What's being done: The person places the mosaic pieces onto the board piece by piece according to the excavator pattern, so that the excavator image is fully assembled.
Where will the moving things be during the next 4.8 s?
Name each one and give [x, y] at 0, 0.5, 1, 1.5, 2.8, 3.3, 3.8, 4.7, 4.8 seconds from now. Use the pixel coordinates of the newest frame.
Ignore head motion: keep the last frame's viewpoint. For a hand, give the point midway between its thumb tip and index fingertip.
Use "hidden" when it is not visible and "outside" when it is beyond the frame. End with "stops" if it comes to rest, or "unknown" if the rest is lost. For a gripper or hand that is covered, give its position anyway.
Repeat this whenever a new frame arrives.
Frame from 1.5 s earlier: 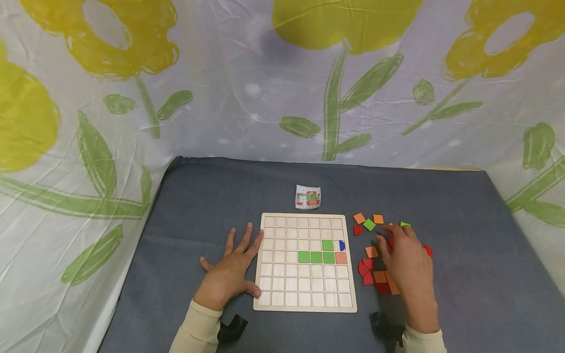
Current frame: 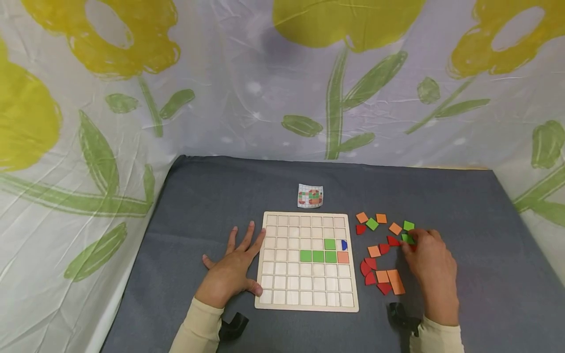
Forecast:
green square tile: [408, 239] [407, 241] [378, 233] [332, 238] [306, 242] stops
right hand: [397, 240] [396, 239] [368, 231] [321, 237] [295, 243] [295, 245] [312, 237] [378, 237] [378, 239]

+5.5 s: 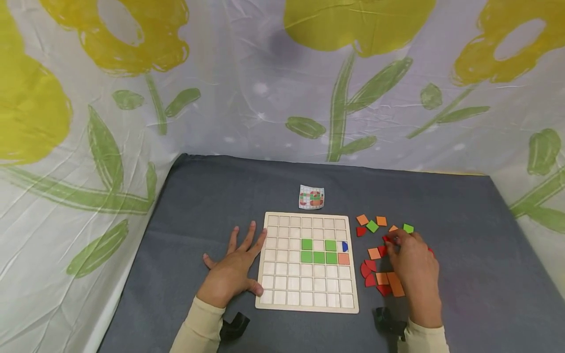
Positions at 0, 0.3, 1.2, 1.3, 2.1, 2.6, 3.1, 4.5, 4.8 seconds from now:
red quarter-circle tile: [387, 239] [385, 238] [375, 238] [374, 239] [322, 242] stops
right hand: [380, 241] [377, 240] [363, 239] [361, 239] [312, 243] [310, 244] [310, 245] [357, 242] [373, 247]

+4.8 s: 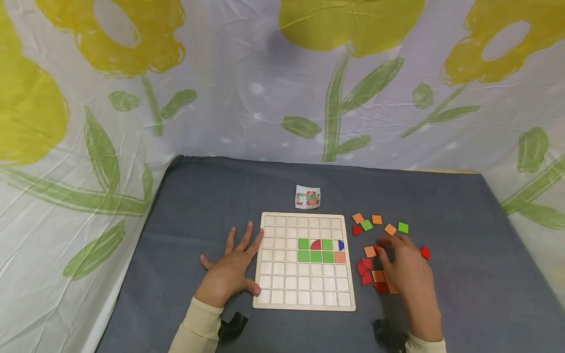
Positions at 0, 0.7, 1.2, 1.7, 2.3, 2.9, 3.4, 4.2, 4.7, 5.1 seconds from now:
red quarter-circle tile: [377, 250] [378, 247] [378, 243] [377, 242] [372, 241] [318, 256] [304, 268] stops
right hand: [369, 245] [368, 248] [366, 244] [367, 244] [363, 240] [311, 256] [295, 269] [297, 271] [297, 271] [335, 252]

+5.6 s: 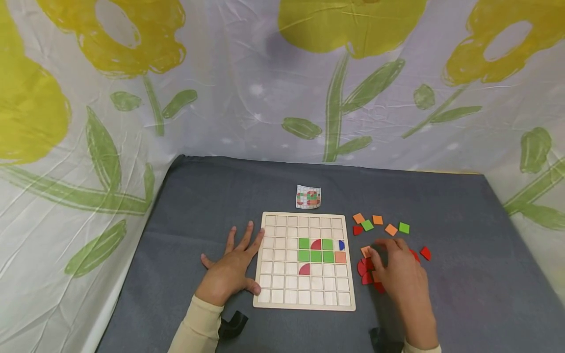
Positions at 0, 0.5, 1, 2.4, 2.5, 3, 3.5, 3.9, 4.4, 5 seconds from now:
orange square tile: [366, 251] [364, 251] [360, 252] [315, 268] stops
right hand: [364, 246] [351, 251] [348, 251] [307, 272] [306, 272] [307, 273] [334, 263] [372, 266] [388, 284] [384, 288]

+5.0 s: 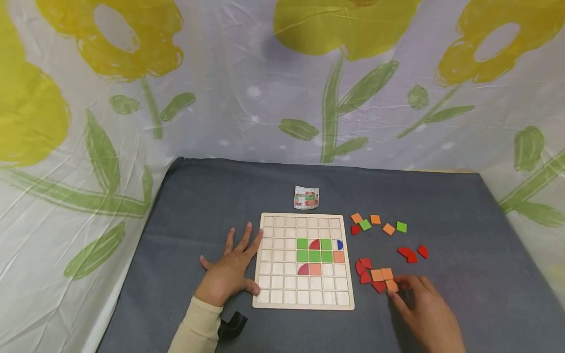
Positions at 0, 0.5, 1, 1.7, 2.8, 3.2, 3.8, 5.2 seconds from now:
orange square tile: [392, 285] [400, 287] [354, 272] [328, 269] stops
red quarter-circle tile: [359, 267] [359, 267] hidden hidden hidden hidden [359, 266] [348, 266]
right hand: [383, 287] [391, 287] [347, 271] [323, 269] [325, 267] [345, 264] [349, 267] [340, 264]

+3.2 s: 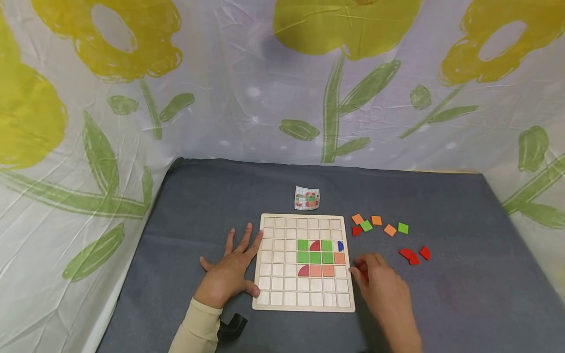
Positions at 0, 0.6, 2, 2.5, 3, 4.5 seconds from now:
red quarter-circle tile: hidden [360, 268] [349, 268] [340, 271] stops
right hand: [346, 266] [349, 268] [340, 266] [332, 273] [331, 275] [356, 259]

